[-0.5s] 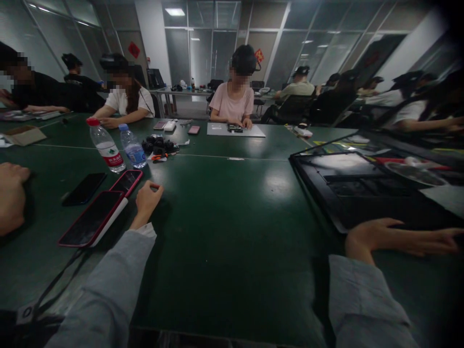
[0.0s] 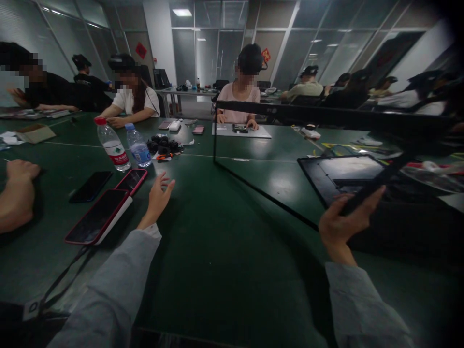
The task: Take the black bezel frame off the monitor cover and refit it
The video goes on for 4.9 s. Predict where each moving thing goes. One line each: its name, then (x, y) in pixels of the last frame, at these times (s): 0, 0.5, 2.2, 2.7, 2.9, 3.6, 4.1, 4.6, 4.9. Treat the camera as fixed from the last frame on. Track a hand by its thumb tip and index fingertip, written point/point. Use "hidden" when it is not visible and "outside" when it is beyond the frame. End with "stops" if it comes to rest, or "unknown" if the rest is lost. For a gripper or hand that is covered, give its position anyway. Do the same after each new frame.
black monitor bezel frame: (297, 155) (231, 177) (227, 185) (235, 173) (244, 160) (245, 161) (235, 176) (228, 185) (227, 188)
black monitor back cover: (373, 196) (373, 196) (373, 196) (306, 190) (288, 189) (244, 185) (228, 190) stops
left hand: (173, 182)/(166, 173) (167, 184)/(167, 180) (191, 205)/(183, 200) (189, 198)/(182, 195) (188, 193)/(181, 191) (188, 194)/(180, 190) (189, 200)/(182, 194) (183, 215)/(175, 210) (171, 189)/(167, 188)
right hand: (338, 199)/(375, 188) (286, 200)/(298, 189) unknown

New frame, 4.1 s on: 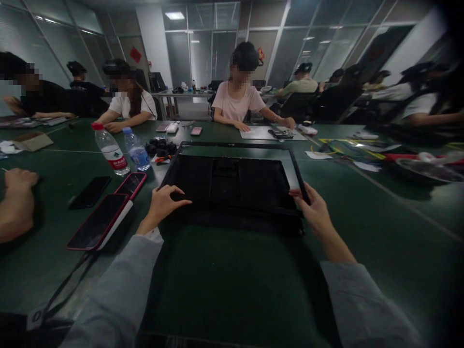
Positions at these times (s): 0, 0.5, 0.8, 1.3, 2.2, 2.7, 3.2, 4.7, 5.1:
black monitor bezel frame: (234, 175) (228, 184) (226, 188) (227, 184) (228, 185) (228, 185) (232, 189) hidden hidden
black monitor back cover: (228, 189) (228, 189) (226, 190) (227, 186) (228, 187) (228, 187) (232, 190) hidden (384, 194)
left hand: (189, 201)/(182, 196) (184, 216)/(176, 212) (171, 191)/(167, 190) (167, 189)/(165, 191) (170, 191)/(164, 195) (170, 191)/(167, 194) (173, 193)/(169, 196) (162, 189)/(160, 190) (162, 190)/(159, 191)
right hand: (293, 195)/(297, 182) (290, 205)/(294, 190) (289, 208)/(293, 195) (286, 202)/(289, 191) (288, 202)/(292, 190) (284, 197)/(289, 187) (288, 197)/(290, 186) unknown

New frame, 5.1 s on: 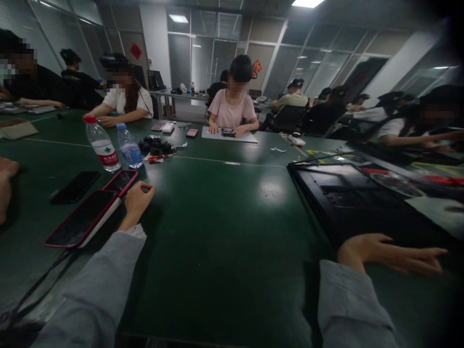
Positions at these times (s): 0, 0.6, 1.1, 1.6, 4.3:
black monitor bezel frame: hidden (302, 159) (222, 179) (218, 189) (230, 159)
left hand: (153, 188)/(150, 189) (152, 184)/(151, 190) (161, 183)/(161, 184) (160, 191)/(158, 188) (175, 192)/(168, 189)

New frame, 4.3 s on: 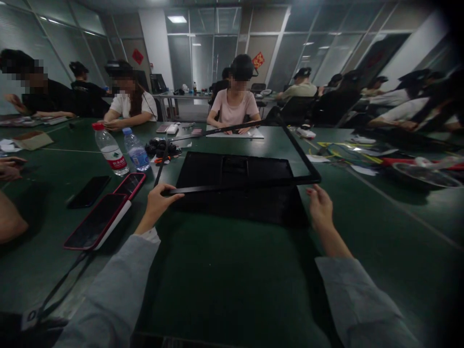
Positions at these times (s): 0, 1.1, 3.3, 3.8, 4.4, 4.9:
black monitor bezel frame: (236, 158) (237, 184) hidden hidden (393, 166) (295, 157)
black monitor back cover: (237, 186) (237, 186) hidden hidden (382, 200) (382, 200)
left hand: (182, 194)/(175, 190) (187, 195)/(184, 185) (159, 186)/(155, 188) (157, 188)/(155, 186) (155, 191)/(159, 189) (162, 185)/(159, 177)

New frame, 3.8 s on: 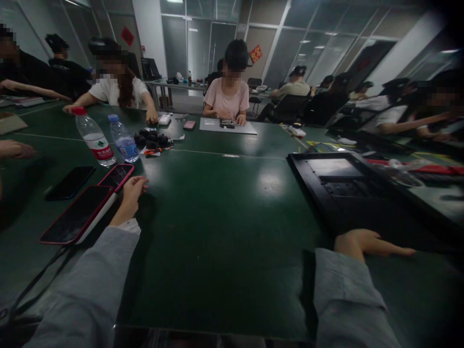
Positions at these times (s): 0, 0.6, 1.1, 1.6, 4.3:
black monitor bezel frame: hidden (373, 164) (286, 152) (221, 177) (218, 182)
left hand: (146, 181)/(144, 179) (144, 184)/(148, 181) (151, 177)/(148, 169) (160, 183)/(161, 180) (181, 201)/(174, 197)

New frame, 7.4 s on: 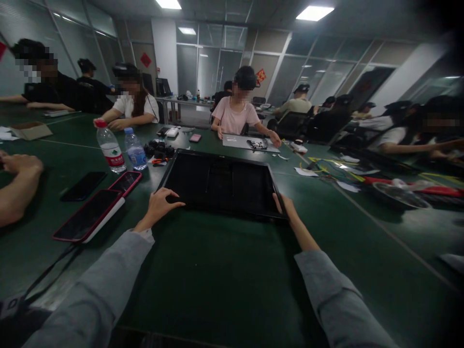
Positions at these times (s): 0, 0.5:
right hand: (273, 194)/(272, 199) (284, 191)/(275, 195)

